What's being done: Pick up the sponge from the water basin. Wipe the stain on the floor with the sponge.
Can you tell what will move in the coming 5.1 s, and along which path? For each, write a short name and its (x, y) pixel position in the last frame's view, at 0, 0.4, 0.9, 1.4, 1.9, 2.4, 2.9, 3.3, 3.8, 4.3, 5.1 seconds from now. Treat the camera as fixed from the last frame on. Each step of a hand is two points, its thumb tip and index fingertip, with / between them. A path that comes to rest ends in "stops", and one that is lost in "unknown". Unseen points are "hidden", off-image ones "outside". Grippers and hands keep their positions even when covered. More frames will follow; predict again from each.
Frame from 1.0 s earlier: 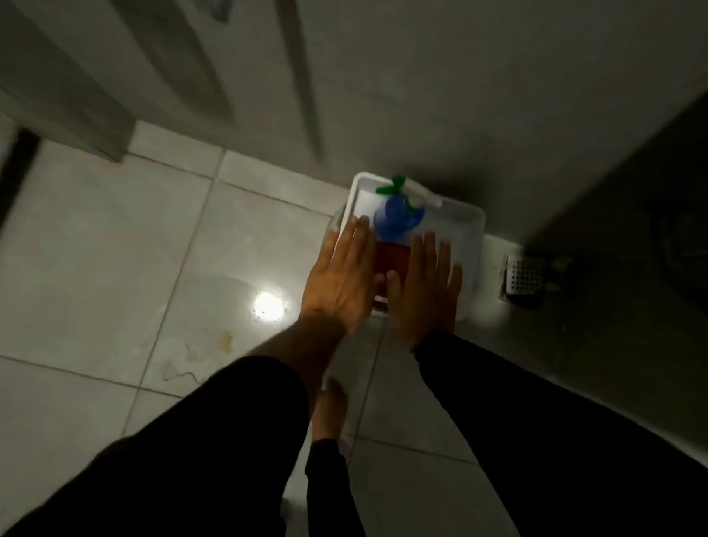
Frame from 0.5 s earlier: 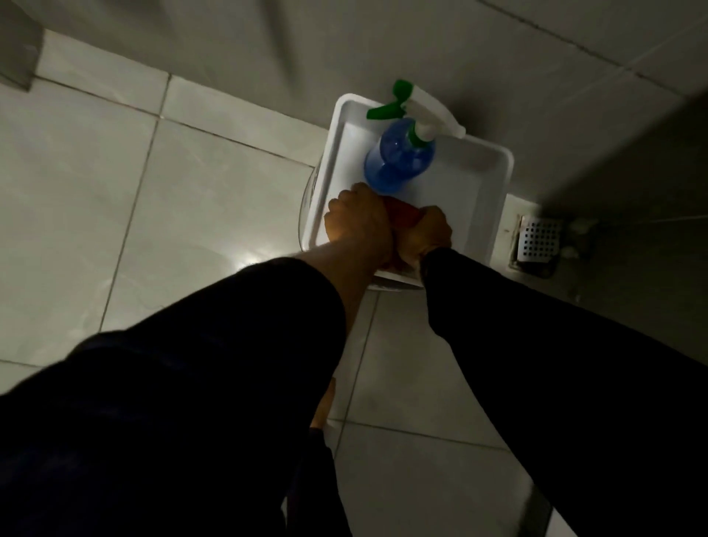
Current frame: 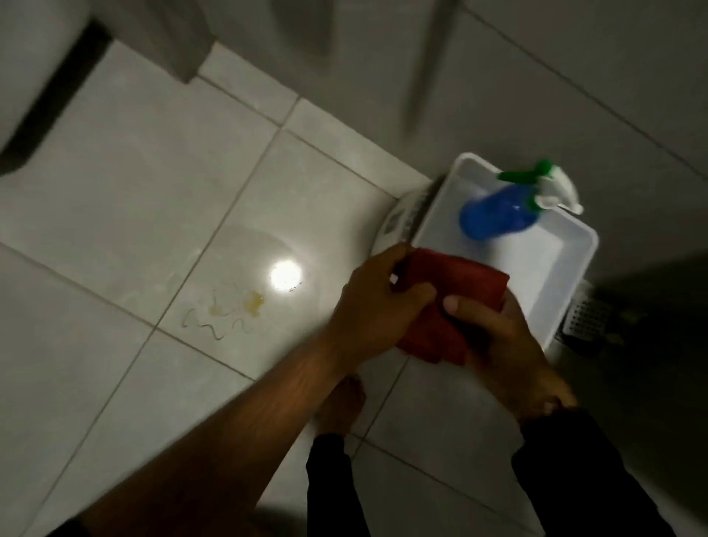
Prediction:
red sponge: (451, 303) (240, 332) (207, 292) (218, 326) (266, 324) (263, 278) (236, 274) (234, 335) (248, 353) (171, 302) (205, 281)
left hand: (431, 285)/(432, 268) (199, 357)/(184, 337) (172, 367)/(146, 353) stops
right hand: (442, 302)/(445, 267) (234, 323)/(238, 312) (210, 305)/(195, 276) (219, 341)/(211, 311) (258, 329)/(261, 297) (256, 284)/(266, 255) (224, 278)/(227, 251) (232, 343)/(223, 314) (254, 368)/(235, 348) (183, 309)/(168, 287) (200, 297)/(198, 270)

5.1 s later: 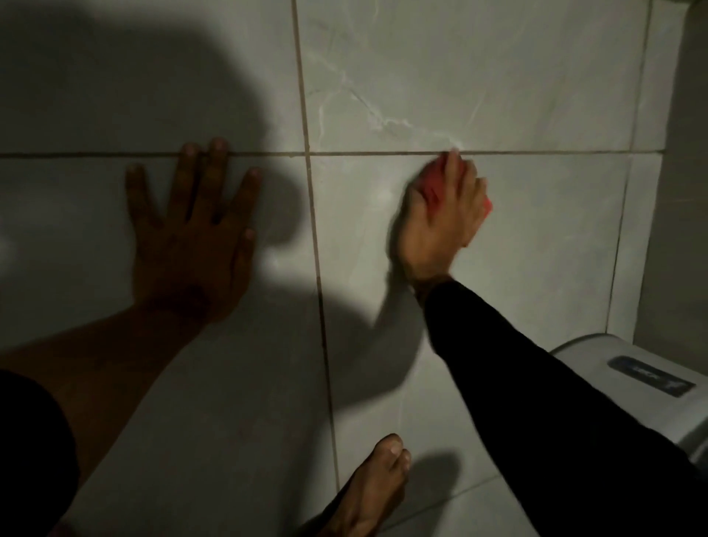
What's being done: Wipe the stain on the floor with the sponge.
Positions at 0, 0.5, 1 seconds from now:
red sponge: (451, 193) (477, 258) (405, 365)
left hand: (242, 230)/(240, 166) (243, 229)/(242, 167) (351, 299)/(342, 282)
right hand: (402, 195)/(431, 161) (444, 266)/(475, 233) (427, 351)/(416, 326)

